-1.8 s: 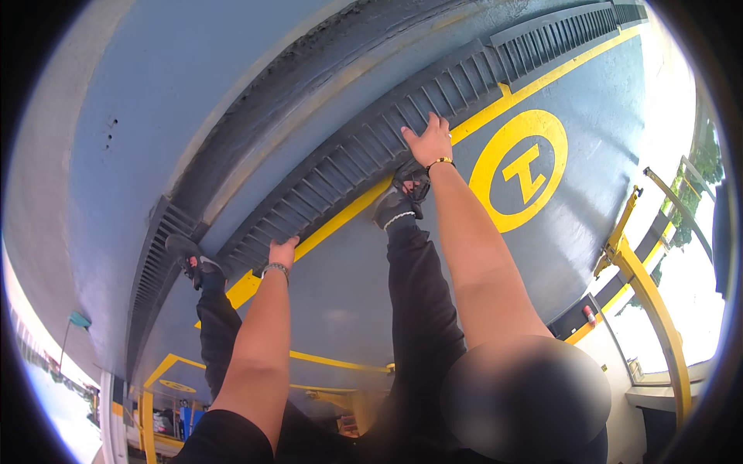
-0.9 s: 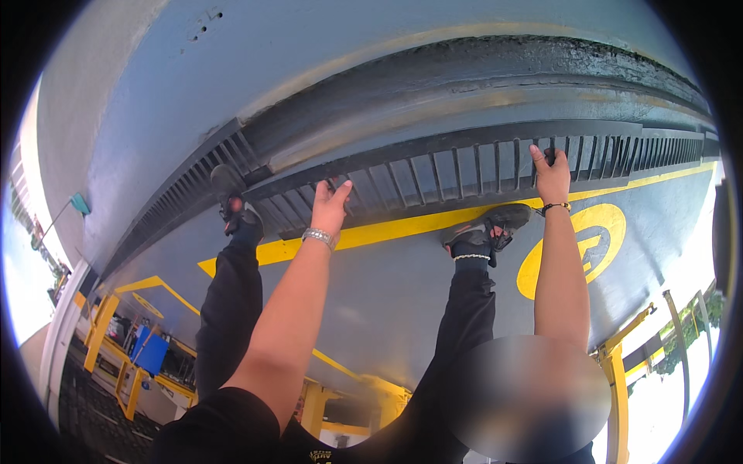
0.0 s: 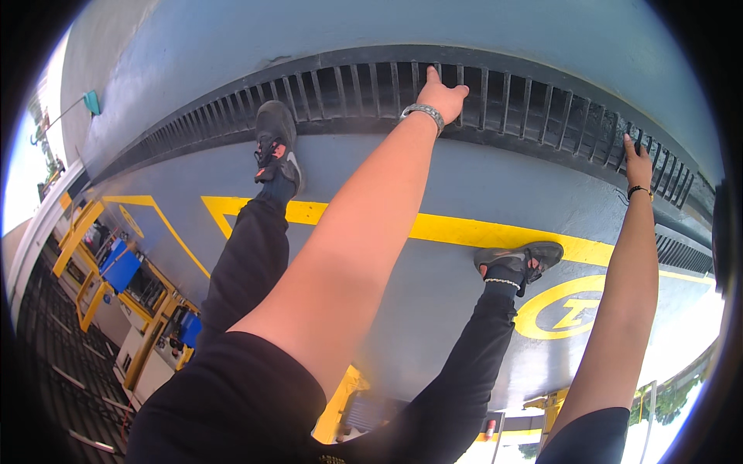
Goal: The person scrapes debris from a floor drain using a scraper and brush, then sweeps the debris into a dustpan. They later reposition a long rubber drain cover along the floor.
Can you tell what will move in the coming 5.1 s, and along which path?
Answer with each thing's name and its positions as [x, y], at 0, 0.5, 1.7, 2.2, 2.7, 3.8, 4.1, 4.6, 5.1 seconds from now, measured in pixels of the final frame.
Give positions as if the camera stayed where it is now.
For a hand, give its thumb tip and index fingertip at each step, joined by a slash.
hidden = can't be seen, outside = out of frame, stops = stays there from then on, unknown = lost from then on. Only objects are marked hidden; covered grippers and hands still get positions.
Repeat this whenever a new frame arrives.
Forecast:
long black slotted drain cover: [519, 107] [535, 95] stops
long black slotted drain cover: [684, 254] [684, 254] [684, 254] [684, 254] [679, 247] [696, 189] stops
left hand: [466, 89]/[424, 71] [438, 210]/[426, 179] [626, 360]/[625, 336] [661, 282]/[653, 263] [643, 238]/[630, 223] [686, 177]/[670, 156] [672, 228]/[666, 211] [672, 298]/[669, 282] [708, 318]/[706, 308]
right hand: [625, 132]/[640, 147] [603, 131]/[616, 129] [611, 385]/[609, 374] [676, 309]/[671, 305] [687, 246]/[688, 245] unknown

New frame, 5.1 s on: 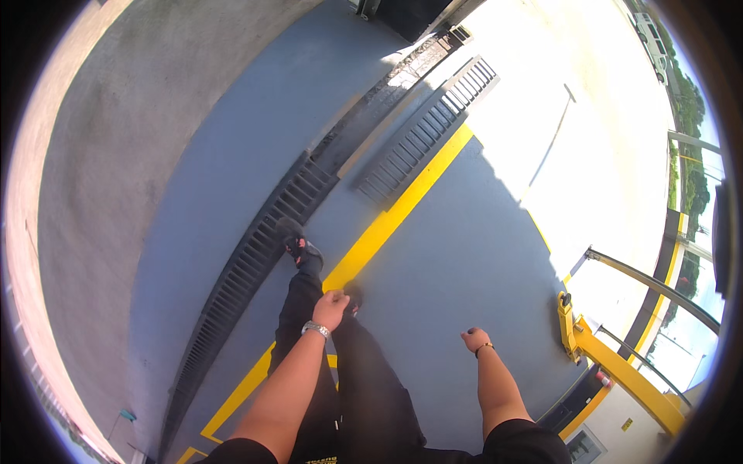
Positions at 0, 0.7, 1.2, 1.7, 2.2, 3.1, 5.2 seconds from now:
long black slotted drain cover: [425, 132] [425, 132] [434, 124] [430, 133] [387, 98] [378, 109] hidden
left hand: [345, 297]/[339, 293] [256, 212]/[246, 214] [394, 185]/[376, 191] [397, 156]/[381, 169] [355, 123]/[338, 134] [351, 133]/[335, 149] [269, 367]/[277, 369]
right hand: [463, 332]/[470, 330] [485, 190]/[489, 191] [449, 115]/[458, 106] [449, 103]/[459, 101] [420, 63]/[430, 64] [407, 72]/[414, 69] [45, 227]/[49, 220]

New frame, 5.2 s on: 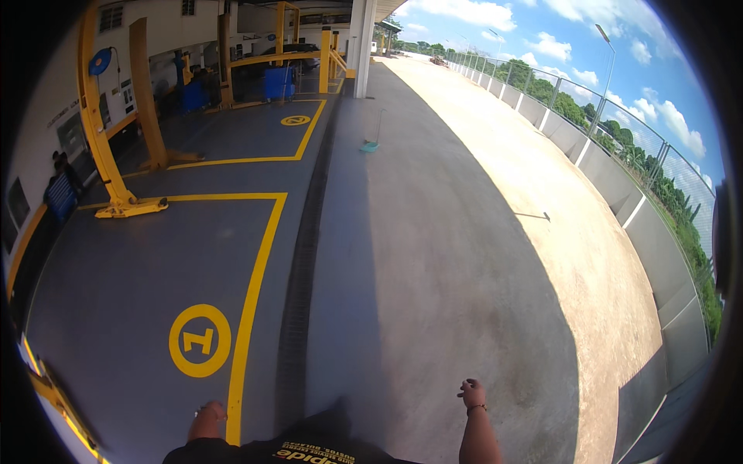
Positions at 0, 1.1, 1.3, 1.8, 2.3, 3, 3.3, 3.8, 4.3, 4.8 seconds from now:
left hand: [227, 420]/[224, 409] [461, 109]/[466, 91] [456, 105]/[458, 89] [444, 130]/[448, 128] [366, 177]/[362, 180] [395, 141]/[390, 143] [389, 126]/[385, 128] [395, 115]/[393, 121] [391, 118]/[391, 121] [398, 113]/[394, 111]
right hand: [463, 387]/[466, 385] [470, 270]/[470, 274] [458, 240]/[457, 242] [471, 239]/[471, 242] [461, 183]/[461, 186] [458, 166]/[458, 170] [464, 161]/[464, 164] [433, 125]/[434, 127] [402, 130]/[402, 131] [375, 144]/[371, 142]

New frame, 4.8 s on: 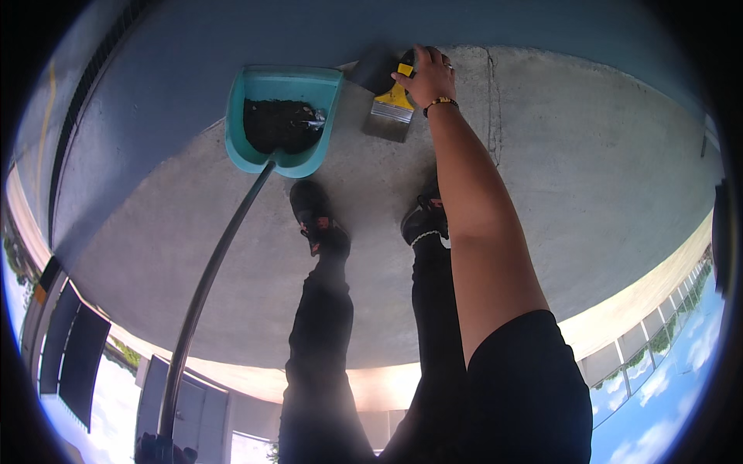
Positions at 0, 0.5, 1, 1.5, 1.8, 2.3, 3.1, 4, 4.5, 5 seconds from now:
black scraper and yellow brush: [390, 93] [388, 86] [421, 63] [602, 245] [601, 407] [618, 378] [692, 309] [702, 269] [706, 272] [689, 272]
left hand: [175, 446]/[151, 442] [180, 443]/[156, 432] [167, 440]/[164, 429] [191, 400]/[216, 410] [166, 450]/[198, 449] unknown
right hand: [397, 74]/[422, 49] [386, 56]/[409, 42] [385, 55]/[374, 47] [609, 217]/[612, 215] [615, 375]/[617, 370] [616, 364]/[615, 360] [678, 317]/[675, 318] [694, 288]/[693, 288] [699, 286]/[698, 286] [685, 281]/[684, 280]

